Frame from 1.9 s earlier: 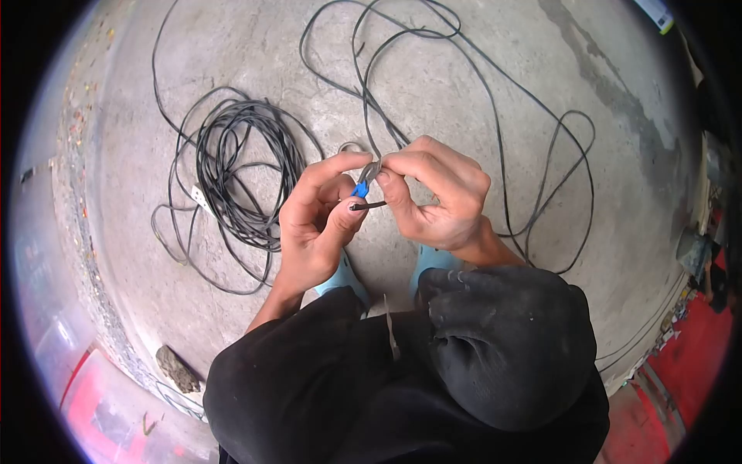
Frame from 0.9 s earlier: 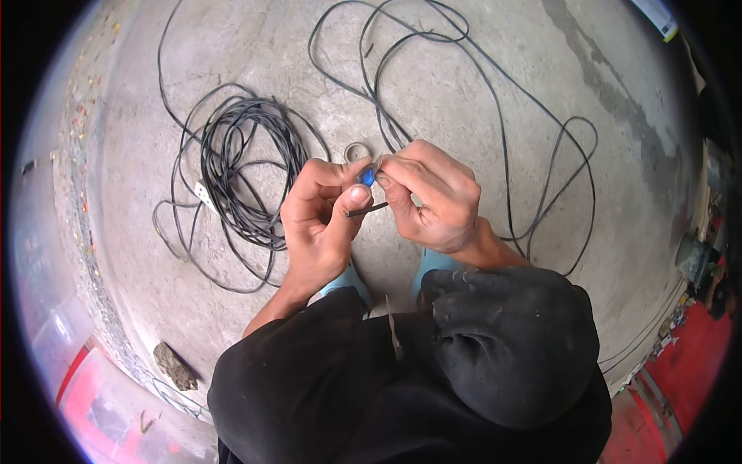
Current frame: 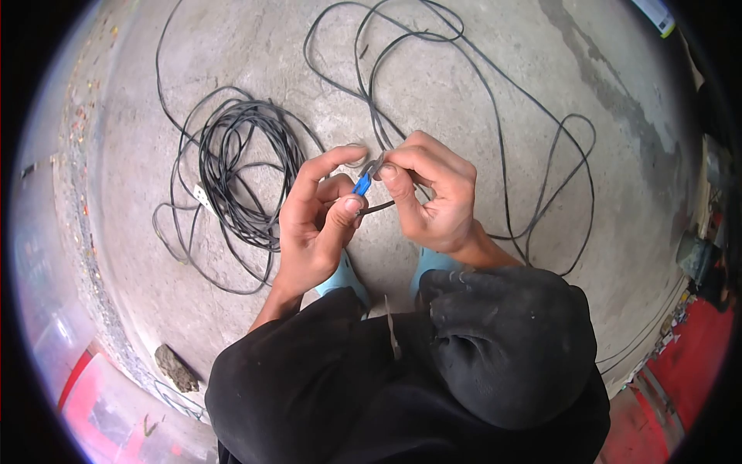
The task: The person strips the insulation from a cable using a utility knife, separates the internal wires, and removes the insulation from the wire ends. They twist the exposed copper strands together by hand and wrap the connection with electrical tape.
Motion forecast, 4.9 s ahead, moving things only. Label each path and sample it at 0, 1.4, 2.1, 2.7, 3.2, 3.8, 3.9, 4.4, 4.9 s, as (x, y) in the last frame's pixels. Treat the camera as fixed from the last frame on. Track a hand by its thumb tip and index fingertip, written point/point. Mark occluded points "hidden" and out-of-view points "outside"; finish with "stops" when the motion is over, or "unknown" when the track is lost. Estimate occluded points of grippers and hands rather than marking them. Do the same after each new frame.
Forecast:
short black cable piece: (391, 203) (401, 198) (393, 216) (390, 188) (390, 186) (382, 190) (381, 191) (379, 206) (392, 208)
left hand: (358, 195)/(356, 151) (338, 168)/(338, 152) (356, 162)/(359, 175) (351, 186)/(346, 177) (338, 163)/(338, 158) (363, 170)/(367, 168) (362, 168)/(367, 168) (363, 175)/(370, 177) (359, 173)/(368, 175)
right hand: (383, 167)/(387, 163) (387, 158)/(384, 171) (374, 187)/(377, 191) (376, 163)/(373, 168) (380, 167)/(378, 177) (377, 165)/(379, 151) (374, 167)/(376, 152) (380, 178)/(374, 170) (374, 185)/(370, 167)

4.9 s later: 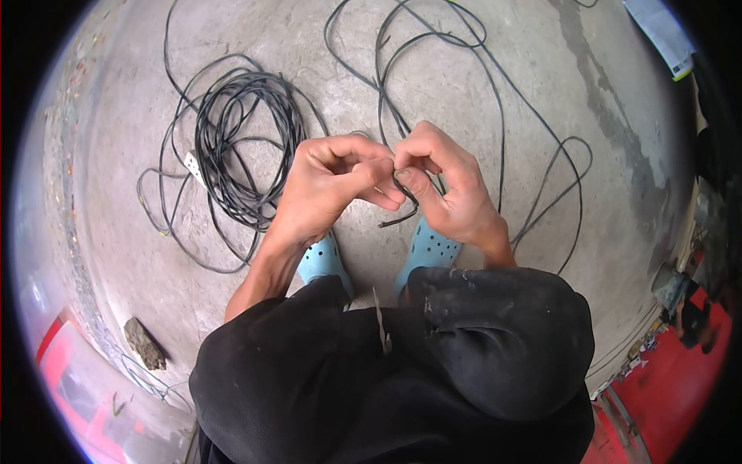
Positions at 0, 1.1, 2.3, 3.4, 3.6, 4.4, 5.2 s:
blue utility knife: hidden (342, 144) (386, 168) (372, 133) (372, 149) (382, 169) (389, 178)
short black cable piece: (413, 201) (418, 177) (429, 182) (416, 175) (423, 168) (416, 190) (418, 187)
left hand: (383, 160)/(391, 163) (338, 158)/(335, 153) (374, 180)/(382, 181) (357, 152)/(377, 154) (361, 161)/(370, 151) (373, 180)/(380, 165) (378, 182)/(388, 197)
right hand: (397, 174)/(399, 156) (414, 143)/(399, 144) (417, 159)/(412, 133) (408, 160)/(412, 149) (424, 148)/(412, 137) (414, 168)/(400, 141) (406, 175)/(417, 159)

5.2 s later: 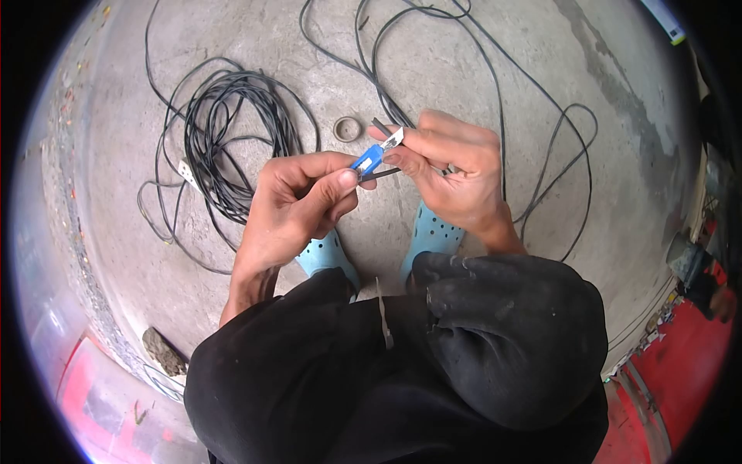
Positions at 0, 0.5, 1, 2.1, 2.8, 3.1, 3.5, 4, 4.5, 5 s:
blue utility knife: (366, 162) (368, 164) (368, 166) (368, 148) (369, 163) (373, 154) (369, 136) (362, 145) (360, 139) (356, 148)
short black cable piece: (398, 169) (398, 178) (401, 181) (404, 178) (409, 191) (410, 188) (406, 178) (432, 146) (428, 148) (388, 182)
left hand: (353, 168)/(368, 183) (353, 167)/(369, 186) (352, 170)/(371, 176) (354, 155)/(368, 159) (352, 163)/(369, 183) (357, 164)/(372, 175) (356, 150)/(365, 144) (343, 144)/(364, 167) (348, 149)/(364, 158) (360, 163)/(366, 157)
right hand: (382, 157)/(393, 139) (381, 161)/(373, 127) (378, 162)/(373, 131) (376, 146)/(373, 112) (380, 157)/(376, 151) (382, 149)/(370, 129) (386, 133)/(384, 120) (370, 137)/(370, 106) (374, 138)/(366, 118) (365, 147)/(397, 158)

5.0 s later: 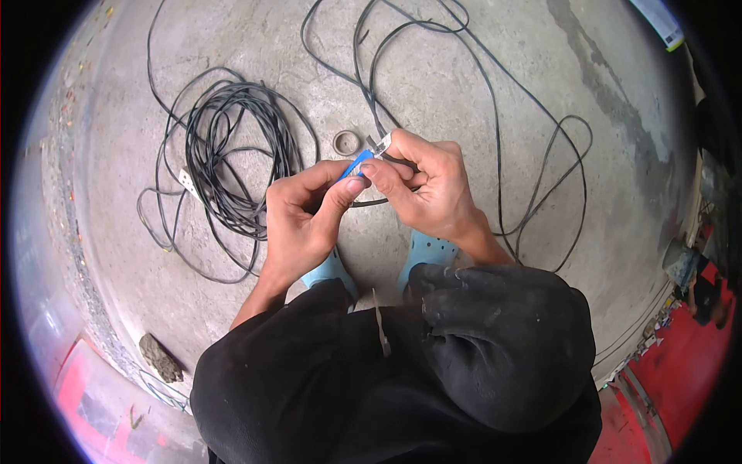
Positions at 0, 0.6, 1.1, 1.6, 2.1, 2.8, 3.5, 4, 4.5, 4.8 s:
blue utility knife: (357, 166) (333, 150) (342, 155) (358, 173) (363, 176) (363, 185) (357, 177) stops
short black cable piece: (387, 200) (404, 188) (406, 190) (396, 204) (394, 212) (397, 217) (374, 208) (397, 197) stops
left hand: (361, 181)/(367, 174) (337, 158)/(342, 161) (344, 168)/(341, 132) (357, 188)/(361, 134) (367, 192)/(372, 145) (372, 201)/(371, 142) (364, 195)/(364, 144) (358, 188)/(354, 140) (360, 191)/(357, 141) (363, 190)/(358, 136)
right hand: (366, 166)/(396, 176) (391, 142)/(398, 165) (395, 146)/(388, 171) (381, 171)/(389, 175) (371, 175)/(388, 176) (373, 190)/(380, 179) (374, 191)/(374, 183) (381, 166)/(376, 159) (377, 176)/(374, 156) (376, 171)/(373, 148)

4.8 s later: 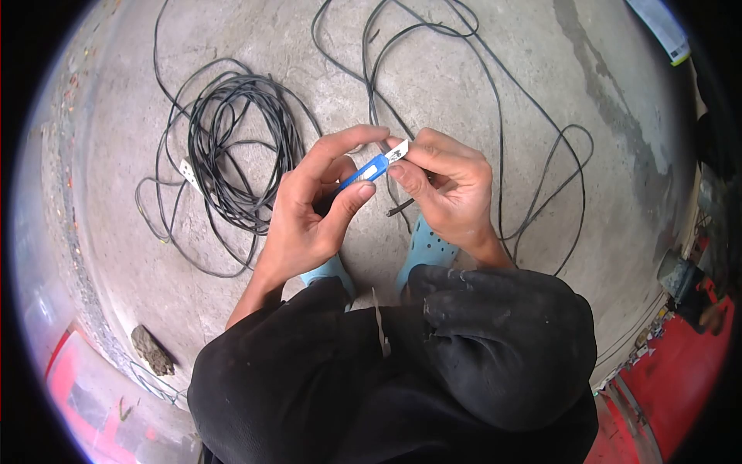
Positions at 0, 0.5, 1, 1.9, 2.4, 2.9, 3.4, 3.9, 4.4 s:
blue utility knife: (366, 172) (368, 171) (366, 168) (362, 154) (326, 125) (313, 127) (382, 134) (392, 149) (396, 144)
short black cable piece: (410, 201) (411, 202) (408, 196) (397, 182) (403, 148) (394, 138) (420, 178) stops
left hand: (375, 187)/(372, 132) (373, 186)/(373, 130) (367, 182)/(374, 134) (366, 164)/(362, 120) (368, 119)/(365, 115) (357, 111)/(358, 122) (400, 152)/(395, 113) (396, 166)/(393, 108) (398, 160)/(395, 110)
right hand: (389, 169)/(386, 145) (388, 169)/(384, 139) (384, 162)/(387, 149) (399, 147)/(381, 122) (409, 160)/(433, 83) (421, 162)/(428, 163) (426, 144)/(417, 144) (423, 137)/(417, 137) (419, 135)/(420, 140)

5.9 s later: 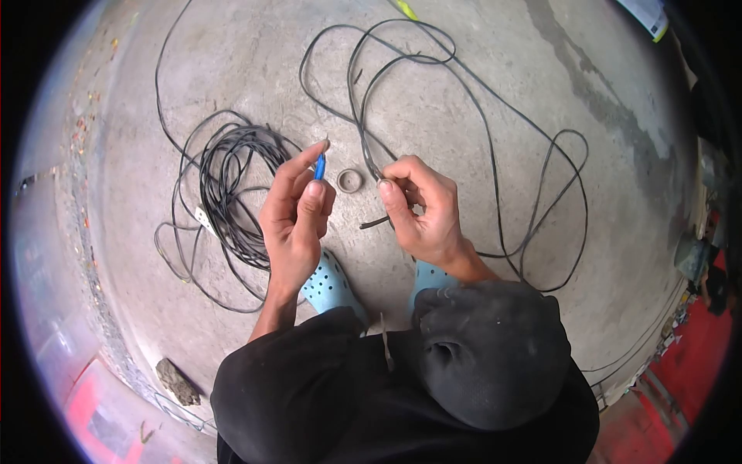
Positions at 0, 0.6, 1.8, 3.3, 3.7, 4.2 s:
blue utility knife: (319, 169) (361, 195) (357, 192) (310, 178) stops
short black cable piece: (386, 218) (390, 221) (395, 223) (374, 199) (364, 205) (376, 225)
left hand: (318, 180)/(318, 148) (367, 209)/(357, 160) (359, 204)/(366, 165) (341, 183)/(351, 180) stops
right hand: (383, 183)/(387, 184) (381, 187)/(381, 189) (381, 191)/(376, 199) (376, 183)/(376, 214) (371, 192)/(368, 218) (362, 198)/(353, 198)

